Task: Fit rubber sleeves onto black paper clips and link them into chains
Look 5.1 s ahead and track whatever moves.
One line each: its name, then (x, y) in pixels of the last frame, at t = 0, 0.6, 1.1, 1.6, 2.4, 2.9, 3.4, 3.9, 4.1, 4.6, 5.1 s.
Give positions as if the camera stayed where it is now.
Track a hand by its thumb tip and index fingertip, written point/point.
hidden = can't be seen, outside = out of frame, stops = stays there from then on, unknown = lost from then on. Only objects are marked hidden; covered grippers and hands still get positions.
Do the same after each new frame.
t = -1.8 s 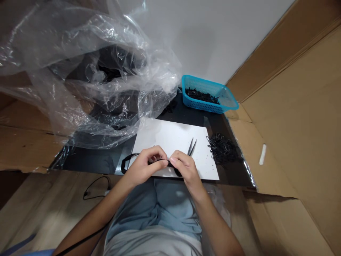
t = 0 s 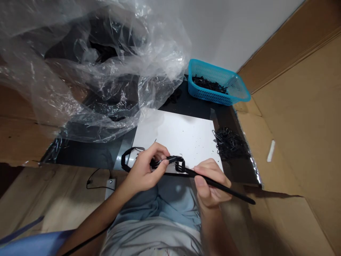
black tweezers: (216, 184) (213, 177) (195, 157) (223, 167) (191, 165) (196, 161) (214, 157) (216, 195) (208, 191) (204, 205) (210, 182)
left hand: (168, 161)/(168, 157) (168, 161)/(168, 159) (168, 163)/(165, 162) (167, 158)/(169, 155) (171, 155)/(172, 161) (175, 162)/(173, 156) (171, 157)/(171, 153) (171, 158)/(169, 152) (172, 159)/(169, 154) (172, 157)/(169, 154) (177, 166)/(177, 168)
right hand: (197, 176)/(195, 169) (195, 171)/(193, 167) (194, 153)/(195, 156) (217, 162)/(216, 161) (180, 162)/(181, 158) (185, 158)/(185, 157) (207, 152)/(203, 147) (200, 183)/(196, 185) (194, 181)/(191, 181) (194, 194)/(193, 198) (209, 176)/(210, 181)

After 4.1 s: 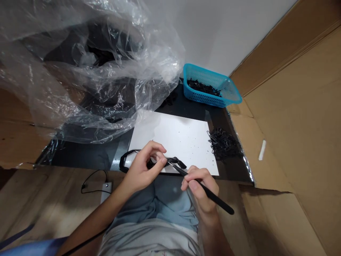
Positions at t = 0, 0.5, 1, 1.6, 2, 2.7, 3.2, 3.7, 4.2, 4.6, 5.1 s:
black tweezers: (201, 187) (197, 200) (203, 179) (200, 192) (226, 199) (201, 195) (202, 196) (194, 170) (208, 176) (210, 174) (193, 163)
left hand: (168, 158)/(165, 154) (168, 157)/(165, 154) (173, 166)/(173, 168) (168, 158)/(167, 166) (168, 159)/(166, 168) (169, 160)/(168, 168) (169, 160)/(168, 168) (168, 163)/(168, 170) (168, 160)/(168, 169) (170, 159)/(169, 165) (169, 165)/(171, 163)
right hand: (189, 179)/(186, 180) (189, 191)/(188, 195) (203, 175)/(204, 179) (197, 188)/(196, 193) (211, 185)/(211, 190) (188, 185)/(186, 189) (188, 184)/(184, 185) (196, 169)/(198, 170) (199, 168)/(200, 168) (201, 170)/(200, 162) (182, 162)/(183, 159)

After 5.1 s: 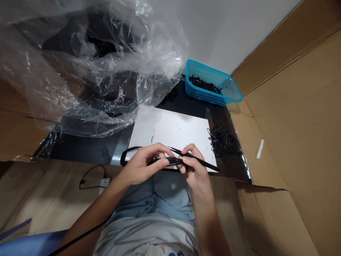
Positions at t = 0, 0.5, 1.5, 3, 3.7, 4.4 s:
black paper clip chain with rubber sleeves: (153, 161) (160, 158) (150, 159) (152, 162) stops
black tweezers: (194, 159) (201, 158) (208, 190) (201, 192) (203, 182) (198, 167)
left hand: (170, 160)/(172, 158) (176, 165)/(172, 148) (164, 153)/(164, 149) (167, 162)/(169, 155) (167, 165)/(169, 158) (168, 164)/(166, 161)
right hand: (183, 157)/(184, 155) (188, 159)/(189, 152) (193, 177)/(189, 177) (187, 183)/(185, 181) (189, 179)/(189, 176) (196, 167)/(201, 167)

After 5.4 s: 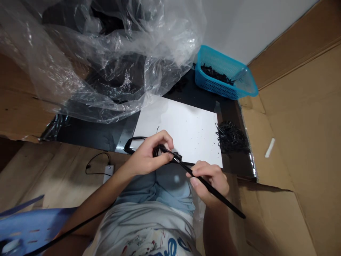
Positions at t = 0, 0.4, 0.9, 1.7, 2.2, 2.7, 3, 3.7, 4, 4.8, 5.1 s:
black paper clip chain with rubber sleeves: (156, 150) (156, 150) (156, 150) (159, 145) (169, 145) (168, 141) (168, 139) (168, 143) (168, 143) (167, 148) (166, 148)
black tweezers: (208, 186) (206, 173) (207, 168) (224, 156) (209, 153) (199, 160) (201, 159) (199, 157) (200, 160) (193, 166) (194, 168)
left hand: (172, 155)/(171, 151) (172, 157)/(171, 151) (174, 156)/(170, 152) (176, 147)/(171, 142) (170, 129)/(162, 131) (159, 115)/(157, 121) (153, 114)/(152, 116) (158, 112)/(175, 119) (151, 107)/(171, 111) (166, 128)/(159, 135) (159, 123)/(153, 131)
right hand: (191, 177)/(193, 177) (193, 171)/(196, 168) (204, 170)/(210, 172) (208, 150)/(207, 144) (194, 145)/(198, 143) (187, 149)/(189, 148) (189, 146)/(191, 146) (186, 146)/(187, 146) (187, 149)/(188, 149) (185, 153)/(182, 154) (185, 155)/(182, 156)

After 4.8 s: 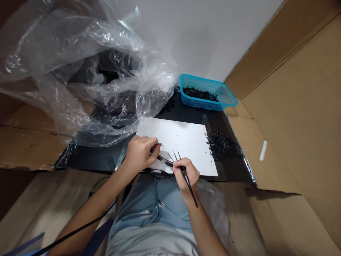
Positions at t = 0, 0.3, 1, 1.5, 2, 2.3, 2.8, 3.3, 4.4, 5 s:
black paper clip chain with rubber sleeves: (161, 162) (160, 162) (162, 164) (166, 164) (166, 160) (163, 155) (171, 166) (169, 162) (168, 164) (167, 166)
black tweezers: (185, 177) (187, 178) (199, 183) (215, 184) (205, 165) (205, 156) (194, 162) (201, 169) (192, 190) (195, 181)
left hand: (159, 145)/(154, 152) (153, 141)/(149, 148) (149, 140)/(146, 146) (146, 137)/(142, 145) (160, 140)/(159, 144) (137, 127)/(142, 135) (169, 156)/(168, 150) (165, 153)/(164, 155) (162, 167)/(164, 165) (163, 169)/(164, 169)
right hand: (177, 165)/(174, 166) (178, 167)/(175, 168) (188, 171)/(187, 172) (200, 174)/(201, 174) (191, 162)/(192, 160) (190, 154)/(191, 152) (182, 158)/(181, 156) (190, 158)/(190, 156) (177, 179)/(172, 178) (183, 173)/(185, 173)

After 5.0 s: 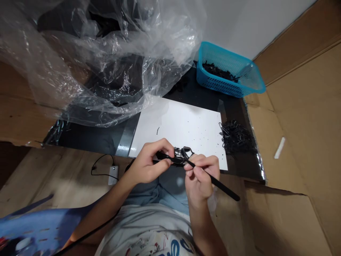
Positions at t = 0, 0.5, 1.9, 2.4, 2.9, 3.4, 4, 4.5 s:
black tweezers: (209, 178) (214, 176) (208, 185) (193, 165) (213, 197) (209, 194) (210, 185) (207, 191)
left hand: (169, 160)/(172, 160) (170, 158)/(175, 158) (170, 158)/(175, 159) (170, 160)/(174, 161) (171, 160)/(175, 160) (172, 160)/(175, 160) (171, 157)/(173, 156) (176, 154)/(175, 153)
right hand: (194, 167)/(198, 167) (202, 160)/(201, 160) (188, 174)/(189, 172) (189, 164)/(193, 164) (192, 177)/(190, 182) (188, 176)/(185, 179) (194, 173)/(196, 179) (188, 174)/(190, 174)

